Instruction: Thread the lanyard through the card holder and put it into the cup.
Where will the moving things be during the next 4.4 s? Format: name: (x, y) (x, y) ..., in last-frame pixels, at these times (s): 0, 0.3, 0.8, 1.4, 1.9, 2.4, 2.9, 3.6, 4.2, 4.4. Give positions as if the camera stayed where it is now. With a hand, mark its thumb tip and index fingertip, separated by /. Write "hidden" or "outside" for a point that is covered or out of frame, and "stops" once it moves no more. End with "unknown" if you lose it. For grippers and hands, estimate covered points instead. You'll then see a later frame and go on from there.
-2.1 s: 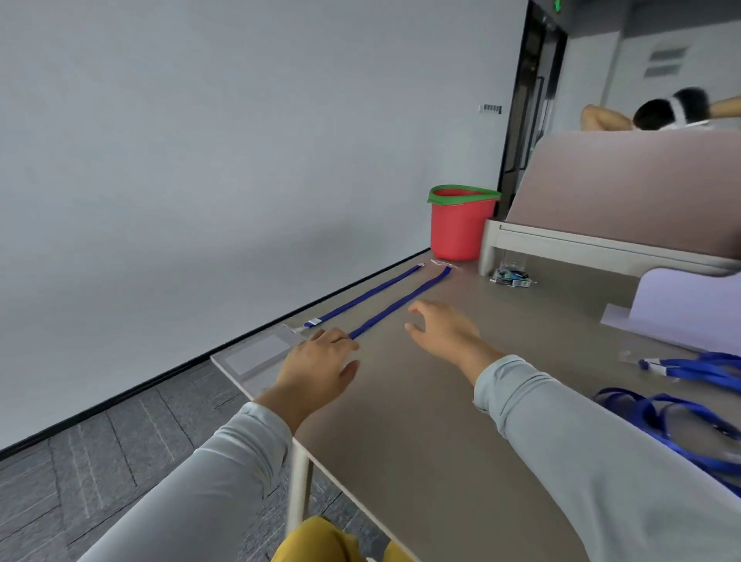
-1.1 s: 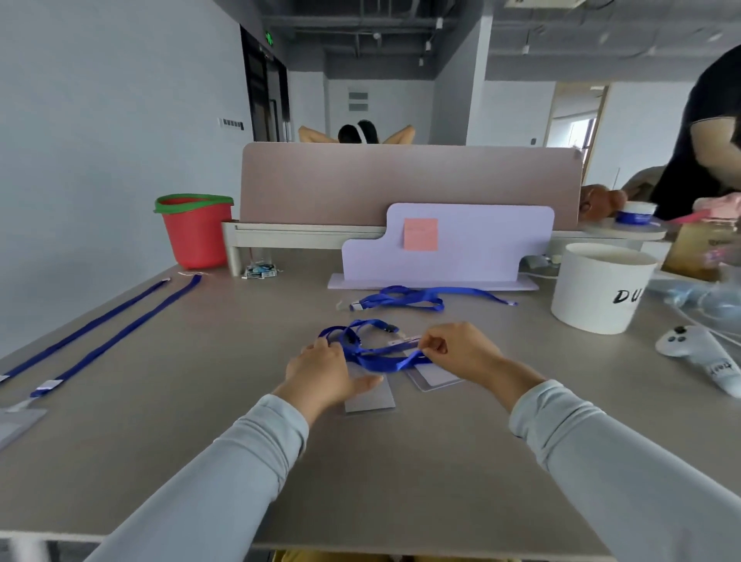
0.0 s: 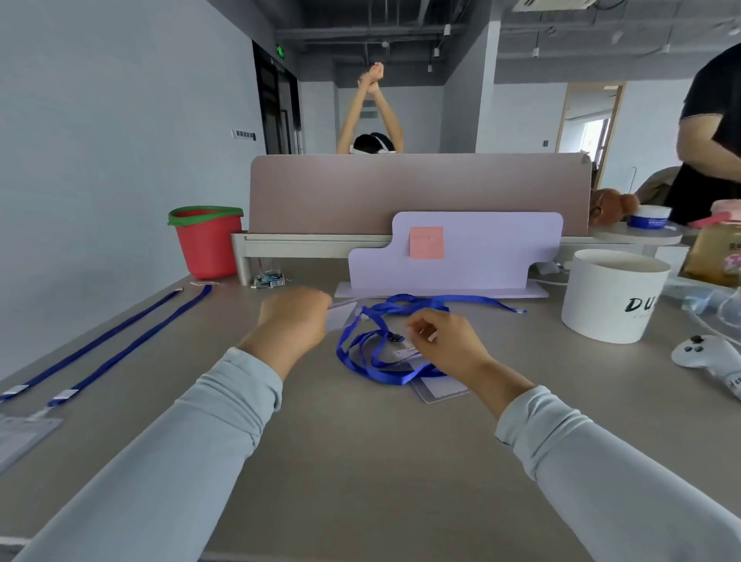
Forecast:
clear plastic card holder with card: (333, 316) (362, 312) (360, 300) (394, 317) (398, 332) (397, 327) (414, 330) (396, 322) (402, 318) (403, 317)
blue lanyard with clear clip: (376, 357) (385, 358) (382, 364) (427, 363) (432, 369) (428, 367) (429, 364) (428, 362) (422, 368) (420, 366)
left hand: (309, 310)/(323, 305) (353, 295)/(357, 282) (353, 273)/(343, 263) (382, 302)/(368, 297) (386, 323)/(374, 310) (386, 315)/(373, 309) (402, 332)/(408, 322) (418, 337)/(420, 336) (411, 339)/(420, 338) (410, 336)/(421, 335)
right hand: (412, 331)/(406, 326) (389, 328)/(396, 289) (392, 341)/(384, 330) (448, 316)/(443, 318) (446, 327)/(446, 322) (447, 329)/(443, 330) (446, 327)/(445, 321) (429, 338)/(438, 323) stops

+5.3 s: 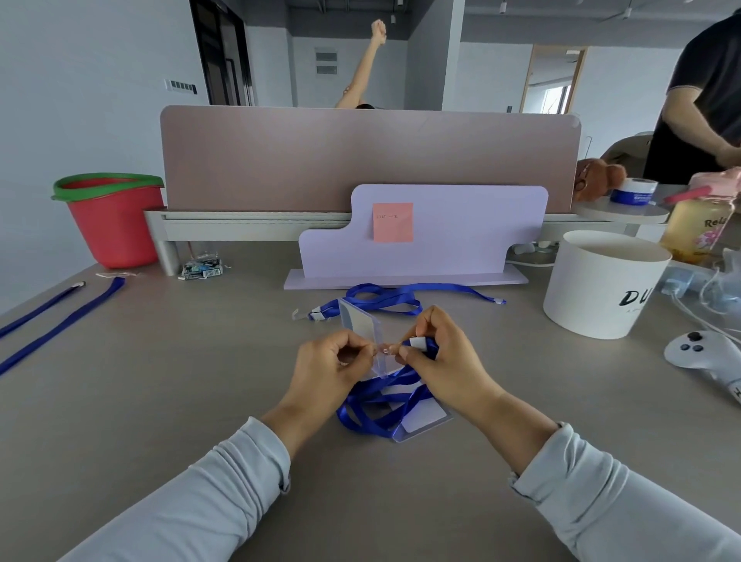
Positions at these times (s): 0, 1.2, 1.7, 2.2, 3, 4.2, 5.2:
clear plastic card holder with card: (360, 329) (367, 326) (539, 335) (627, 361) (347, 315) (266, 296) (295, 312)
blue lanyard with clear clip: (386, 390) (471, 364) (693, 395) outside (573, 397) stops
blue lanyard with white tag: (390, 298) (390, 298) (390, 298) (390, 298) (390, 298) (392, 281) (392, 284)
left hand: (371, 350)/(378, 354) (389, 313)/(362, 305) (531, 303)/(524, 305) (628, 330)/(607, 330) (342, 293)/(340, 293) (260, 279)/(267, 270) (315, 312)/(305, 285)
right hand: (401, 347)/(417, 341) (496, 256)/(477, 247) outside (720, 346)/(723, 338) (434, 324)/(433, 324) (337, 301)/(338, 297) (352, 302)/(348, 305)

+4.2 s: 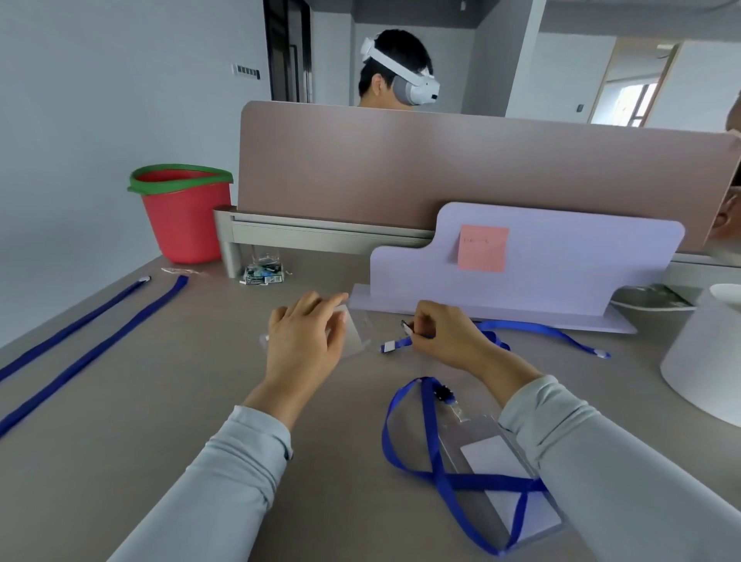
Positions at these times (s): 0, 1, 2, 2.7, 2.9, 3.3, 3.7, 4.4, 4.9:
clear plastic card holder with card: (343, 331) (374, 354) (376, 367) (383, 362) stops
blue lanyard with white tag: (492, 331) (496, 337) (498, 345) stops
left hand: (340, 313)/(345, 299) (399, 359)/(386, 321) (415, 373)/(399, 337) (422, 370)/(395, 360) (425, 362)/(414, 354) (413, 359)/(411, 353) stops
right hand: (416, 339)/(420, 337) (438, 348)/(431, 348) (423, 367)/(419, 370) (420, 370)/(414, 367) (421, 364)/(415, 361) stops

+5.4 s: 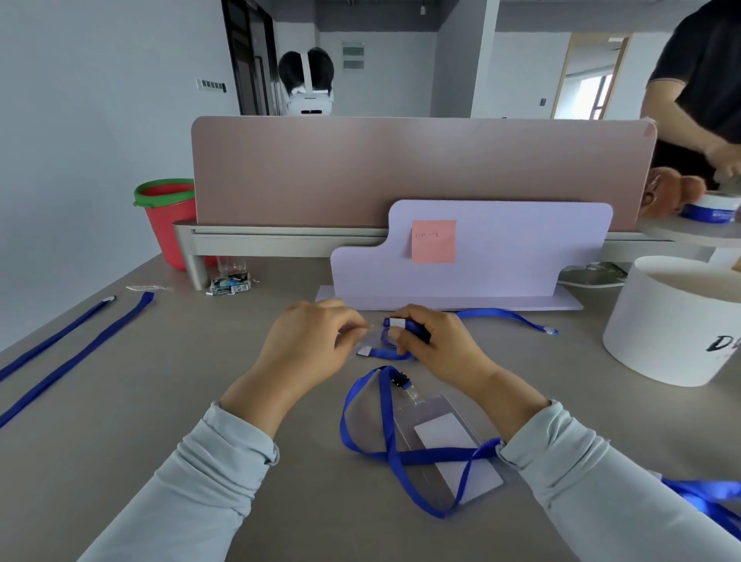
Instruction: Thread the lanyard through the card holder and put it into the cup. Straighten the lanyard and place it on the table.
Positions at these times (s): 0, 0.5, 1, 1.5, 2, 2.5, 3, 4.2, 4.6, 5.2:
clear plastic card holder with card: (390, 369) (453, 389) (580, 420) (593, 394) (565, 345) (551, 349) (382, 365) outside outside outside
blue lanyard with clear clip: (709, 498) (709, 498) outside outside (740, 236) hidden hidden hidden hidden hidden
blue lanyard with white tag: (423, 328) (523, 363) (472, 369) (476, 359) (466, 347) (449, 348) (476, 361) (69, 331) (75, 363) (100, 348)
left hand: (364, 325)/(364, 325) (514, 330)/(493, 343) (663, 364)/(631, 377) (671, 330)/(647, 333) (605, 275)/(592, 279) (602, 285)/(597, 289) (438, 285)/(440, 302) outside (50, 367)/(81, 364) (72, 391)/(72, 419)
right hand: (392, 330)/(389, 330) (558, 366)/(555, 338) outside/(717, 496) outside/(724, 432) outside (694, 252)/(670, 238) (453, 311)/(455, 317) (58, 283)/(22, 267) (69, 301)/(38, 293) (147, 251)/(141, 233)

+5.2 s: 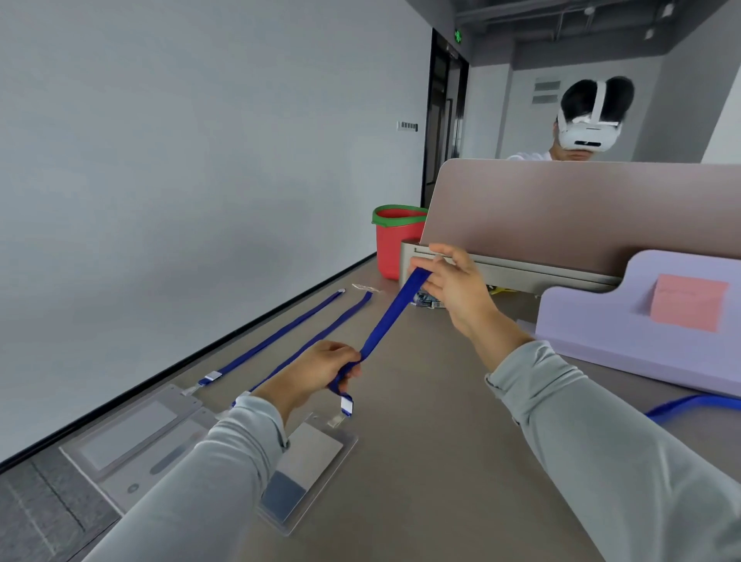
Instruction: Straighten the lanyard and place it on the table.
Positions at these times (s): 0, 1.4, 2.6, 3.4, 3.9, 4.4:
blue lanyard with white tag: (382, 328) (415, 327) (411, 328) (368, 329) (357, 349) (363, 358)
left hand: (358, 353)/(359, 373) (410, 331)/(418, 347) (403, 323)/(407, 340) (364, 321)/(367, 335) (360, 322)/(367, 325) (367, 330)/(364, 337)
right hand: (424, 262)/(424, 249) (470, 278)/(470, 267) (478, 283)/(477, 270) (421, 294)/(426, 291) (410, 291)/(408, 285) (391, 333)/(370, 326)

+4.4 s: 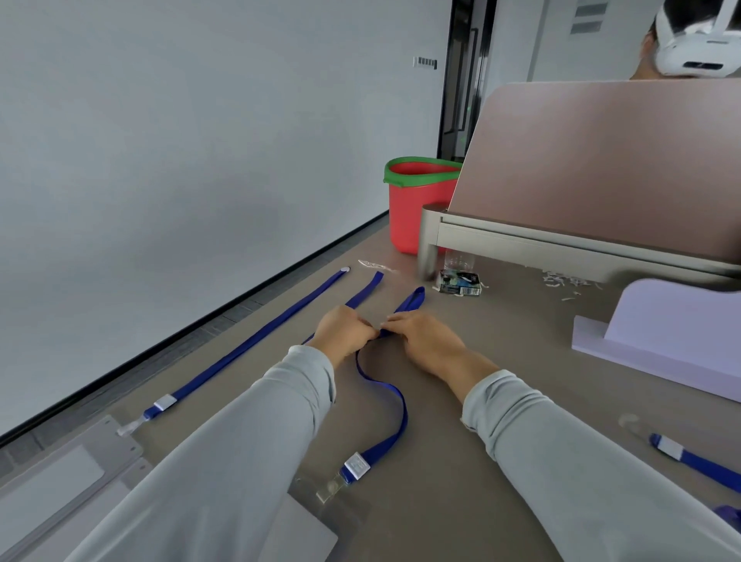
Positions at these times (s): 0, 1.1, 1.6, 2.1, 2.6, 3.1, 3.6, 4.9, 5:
clear plastic card holder with card: (301, 533) (260, 556) outside outside outside outside outside outside outside
blue lanyard with white tag: (370, 365) (405, 396) (369, 409) (364, 388) (352, 380) (349, 377) (348, 375) (355, 365) (356, 363)
left hand: (375, 329)/(371, 338) (295, 543)/(319, 491) outside/(258, 553) outside outside/(226, 547) outside/(220, 549) outside/(217, 544) (335, 408)/(343, 393) (333, 405)/(344, 391)
right hand: (407, 333)/(380, 321) (412, 370)/(391, 375) (380, 388)/(376, 380) (311, 433)/(353, 377) (294, 430)/(339, 371) (291, 427)/(334, 370) (290, 428)/(332, 370) (367, 359)/(370, 344) (377, 351)/(368, 339)

